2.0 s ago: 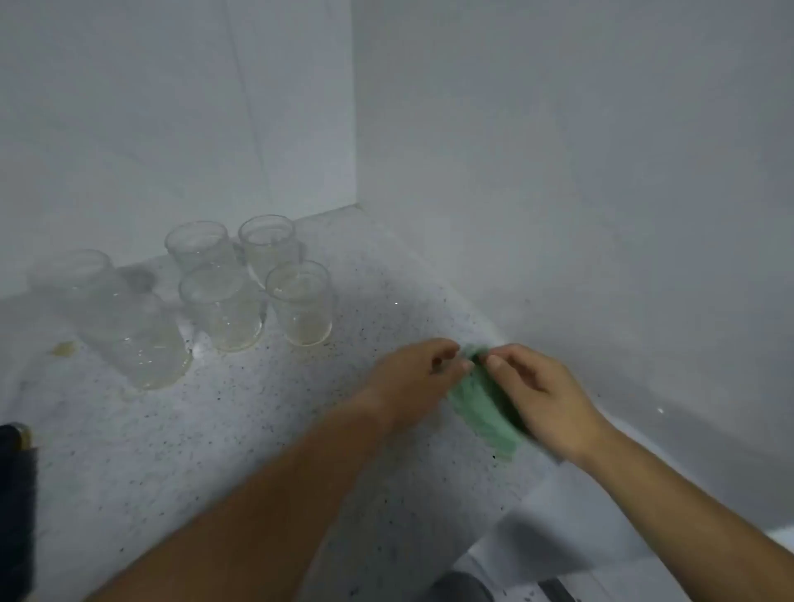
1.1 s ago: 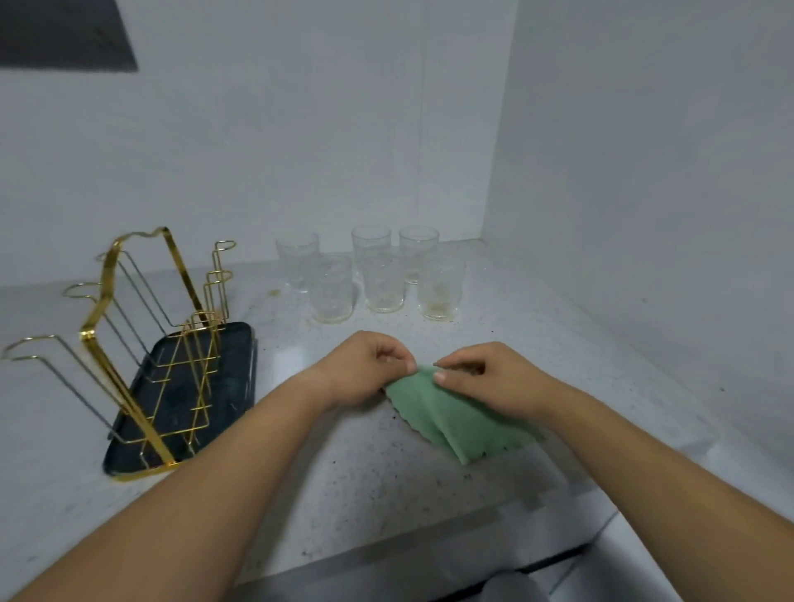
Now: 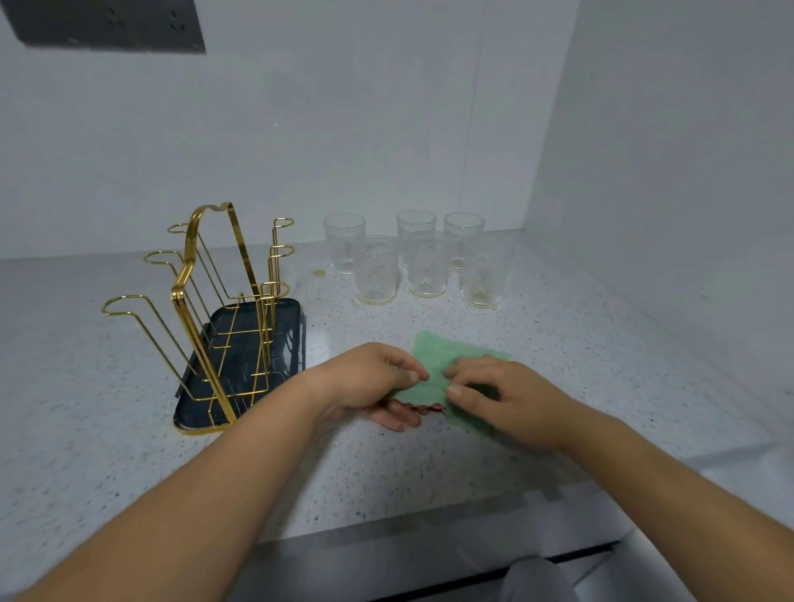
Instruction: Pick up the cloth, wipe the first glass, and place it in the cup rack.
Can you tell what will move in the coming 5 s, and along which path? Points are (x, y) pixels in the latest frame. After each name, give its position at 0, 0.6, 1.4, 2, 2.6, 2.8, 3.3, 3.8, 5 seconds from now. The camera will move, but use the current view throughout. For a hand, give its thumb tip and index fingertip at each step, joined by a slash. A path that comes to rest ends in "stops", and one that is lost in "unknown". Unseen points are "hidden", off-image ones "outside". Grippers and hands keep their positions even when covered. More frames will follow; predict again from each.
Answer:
green and pink cloth: (447, 370) (447, 366) (439, 380) (443, 368) (440, 377) (443, 378) (543, 305) (516, 277) (431, 273)
clear textured drinking glass: (485, 276) (485, 276) (485, 276) (485, 276) (485, 276) (485, 276) (485, 276) (488, 269) (413, 312)
left hand: (417, 373)/(425, 383) (411, 390)/(419, 379) (432, 336)/(412, 362) (415, 324)/(402, 348) (420, 365)/(401, 357) (423, 361)/(406, 355) (482, 279)/(456, 266) (514, 263)/(478, 254) (387, 286)/(433, 290)
right hand: (446, 390)/(443, 399) (433, 417)/(439, 400) (456, 371)/(451, 385) (455, 342)/(458, 350) (428, 371)/(440, 348) (432, 368)/(449, 364) (547, 289)/(541, 297) (526, 267)/(520, 249) (434, 282)/(441, 255)

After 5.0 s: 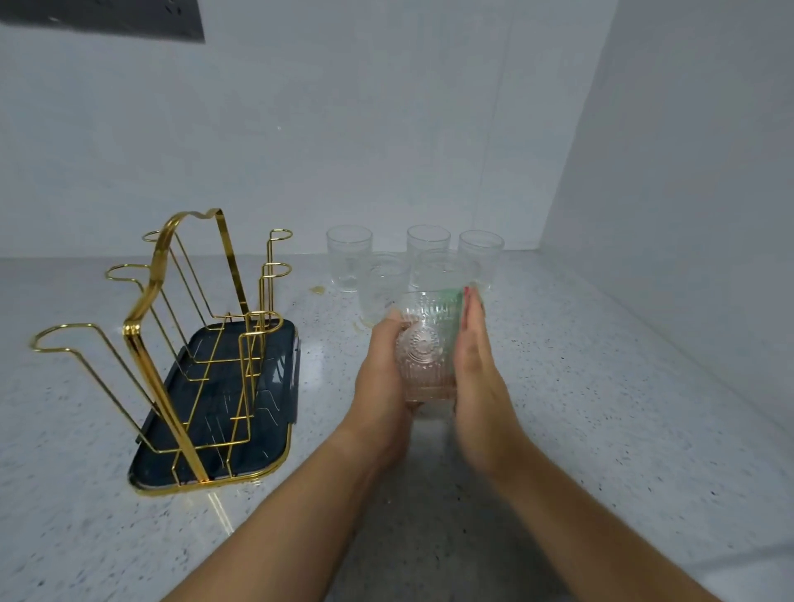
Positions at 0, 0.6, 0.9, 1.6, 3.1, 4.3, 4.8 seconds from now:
green and pink cloth: (457, 305) (445, 319) (459, 291) (450, 324) (466, 372) (462, 393) (450, 375)
clear textured drinking glass: (428, 346) (406, 346) (425, 349) (422, 347) (449, 355) (455, 376) (458, 358)
left hand: (400, 317)/(454, 323) (434, 312)/(424, 318) (420, 310)/(444, 317) (439, 310)/(430, 318) (453, 332)/(450, 339) (467, 352)/(454, 355) (440, 326)/(479, 344)
right hand: (462, 319)/(466, 283) (428, 366)/(448, 302) (458, 312)/(461, 267) (466, 309)/(451, 278) (501, 354)/(481, 386) (464, 441)/(419, 411) (451, 350)/(456, 391)

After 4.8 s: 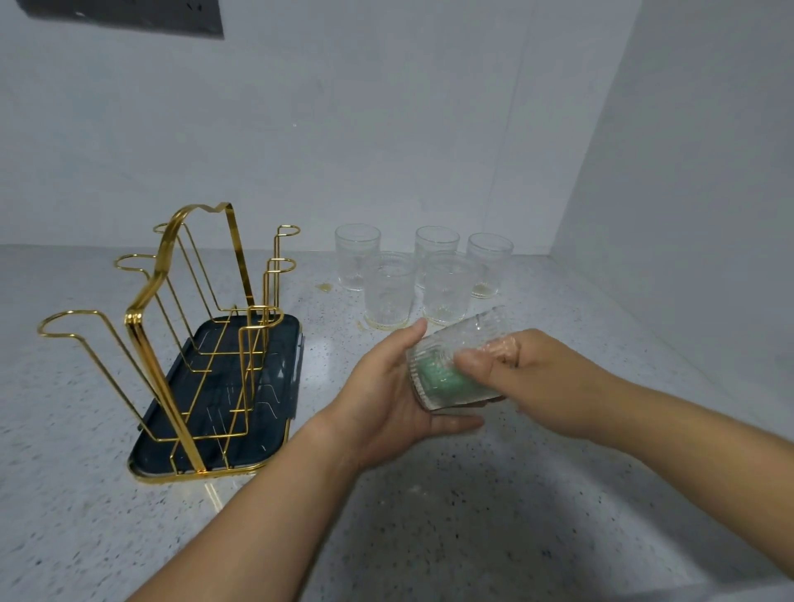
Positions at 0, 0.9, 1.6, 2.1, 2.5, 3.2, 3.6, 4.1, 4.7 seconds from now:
green and pink cloth: (449, 379) (456, 372) (458, 369) (455, 376) (449, 385) (510, 349) (473, 346) (497, 316) (482, 345)
clear textured drinking glass: (459, 361) (448, 360) (458, 355) (450, 363) (453, 363) (462, 366) (444, 346) (448, 341) (446, 351)
left hand: (441, 329)/(481, 349) (432, 327)/(440, 349) (444, 329)/(450, 345) (435, 328)/(440, 353) (427, 315)/(484, 374) (435, 321)/(462, 377) (415, 313)/(451, 342) (428, 325)/(431, 337) (438, 329)/(438, 345)
right hand: (451, 353)/(455, 394) (458, 378)/(417, 380) (446, 374)/(434, 386) (459, 387)/(437, 382) (446, 391)/(448, 408) (447, 436)/(419, 401) (466, 357)/(456, 346) (523, 301)/(487, 301) (474, 319)/(465, 321)

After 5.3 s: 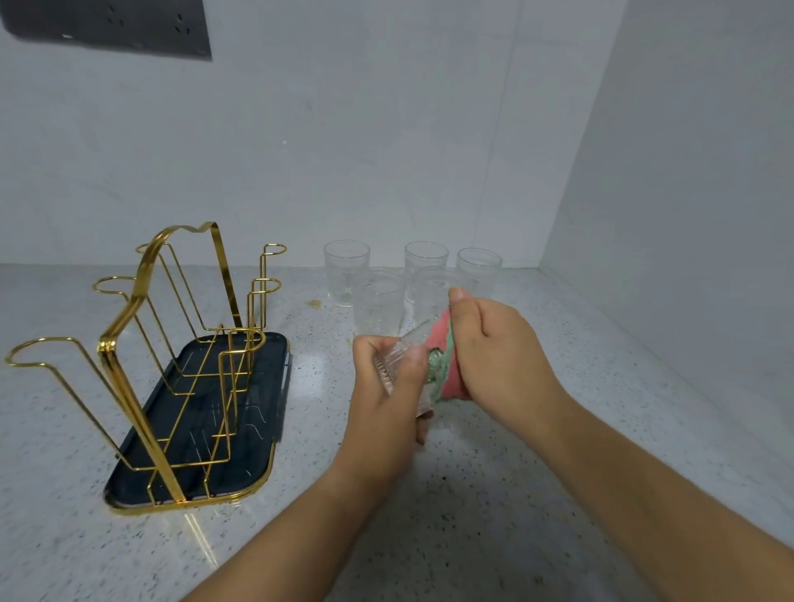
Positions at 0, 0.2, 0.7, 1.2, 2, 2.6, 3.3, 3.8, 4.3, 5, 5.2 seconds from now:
green and pink cloth: (447, 357) (438, 368) (457, 357) (476, 375) (473, 375) (486, 376) (465, 387) (448, 393) (447, 392) (479, 389) (431, 455)
clear textured drinking glass: (416, 366) (415, 375) (424, 359) (443, 372) (442, 370) (452, 369) (445, 384) (403, 346) (391, 345) (413, 367) (393, 350)
left hand: (417, 342)/(406, 354) (403, 334)/(457, 373) (434, 358)/(410, 337) (463, 388)/(433, 361) (452, 355)/(442, 351) (485, 385)/(455, 345) (488, 428)/(476, 380) (435, 328)/(400, 318) (427, 333)/(397, 316) (453, 360)/(441, 350) (429, 331)/(414, 353)
right hand: (456, 283)/(460, 344) (443, 328)/(431, 383) (475, 281)/(453, 350) (486, 298)/(469, 363) (487, 302)/(474, 370) (494, 296)/(479, 369) (459, 310)/(475, 373) (496, 346)/(428, 359) (475, 351)/(412, 333) (472, 360)/(413, 343) (475, 380)/(398, 361)

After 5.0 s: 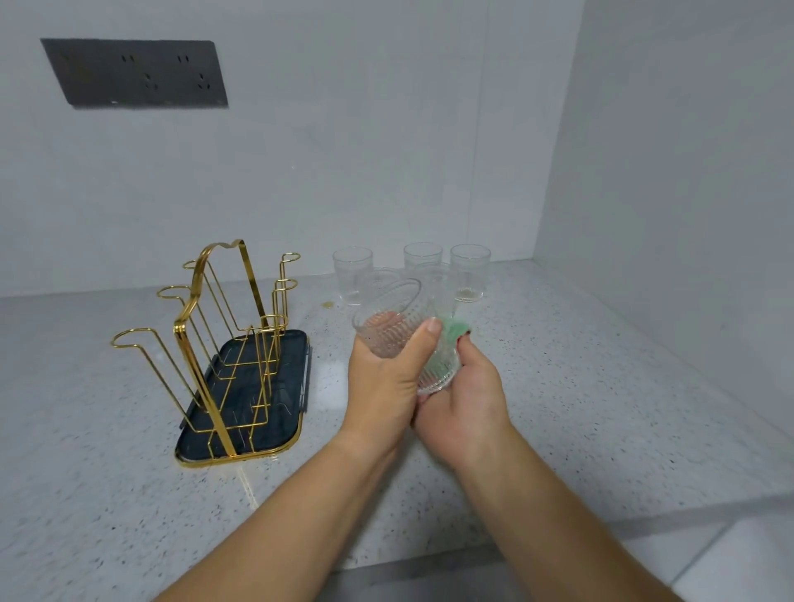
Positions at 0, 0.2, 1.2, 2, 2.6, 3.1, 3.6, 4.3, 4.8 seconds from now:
green and pink cloth: (450, 343) (415, 391) (455, 382) (521, 384) (542, 397) stops
clear textured drinking glass: (404, 336) (388, 324) (417, 353) (431, 352) (428, 352) (410, 303) (342, 198) (156, 203) (197, 269)
left hand: (434, 328)/(427, 323) (414, 306)/(406, 327) (449, 344)/(441, 343) (467, 334)/(445, 326) (459, 338)/(449, 340) (413, 272)/(360, 257) (350, 201)/(338, 176) (154, 190)/(158, 171) (195, 272)/(195, 244)
right hand: (454, 329)/(405, 319) (455, 344)/(393, 334) (475, 344)/(416, 352) (504, 385)/(492, 377) (462, 352)/(444, 356) (440, 287)/(412, 297) (338, 152)/(348, 150) (128, 156)/(165, 152) (168, 241)/(189, 225)

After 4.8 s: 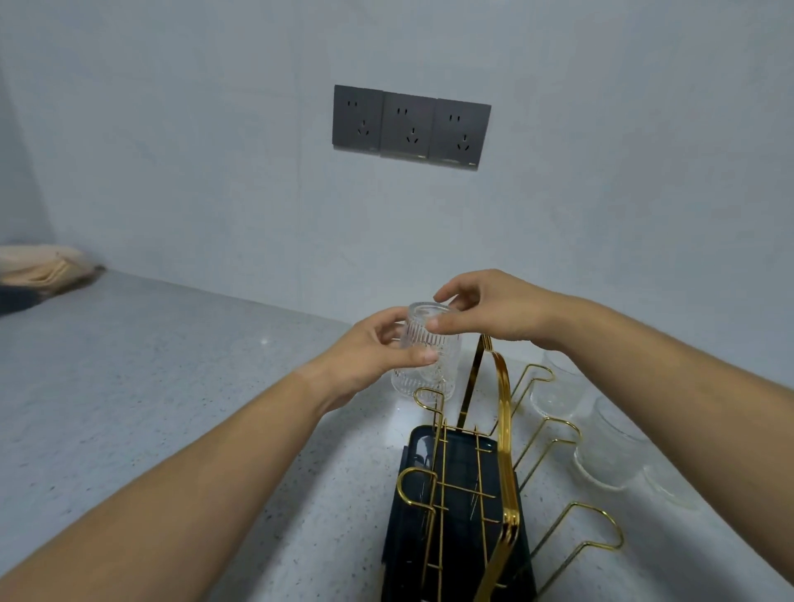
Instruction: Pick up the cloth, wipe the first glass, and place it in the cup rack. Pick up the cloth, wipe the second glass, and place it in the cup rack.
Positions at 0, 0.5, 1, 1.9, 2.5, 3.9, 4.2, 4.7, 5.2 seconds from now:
clear textured drinking glass: (426, 351) (427, 378) stops
clear textured drinking glass: (676, 477) (676, 477) (676, 477) (676, 477) (692, 454) (742, 567) (751, 577) (745, 576) (754, 578)
left hand: (431, 361)/(430, 322) (425, 400)/(429, 351) (451, 326)/(427, 294) outside/(703, 451) (729, 483)/(684, 432) outside/(760, 548) outside/(772, 557) outside/(764, 551) outside/(773, 554)
right hand: (424, 326)/(433, 302) (424, 319)/(438, 337) (520, 276)/(511, 303) outside (762, 461)/(715, 438) outside outside outside outside

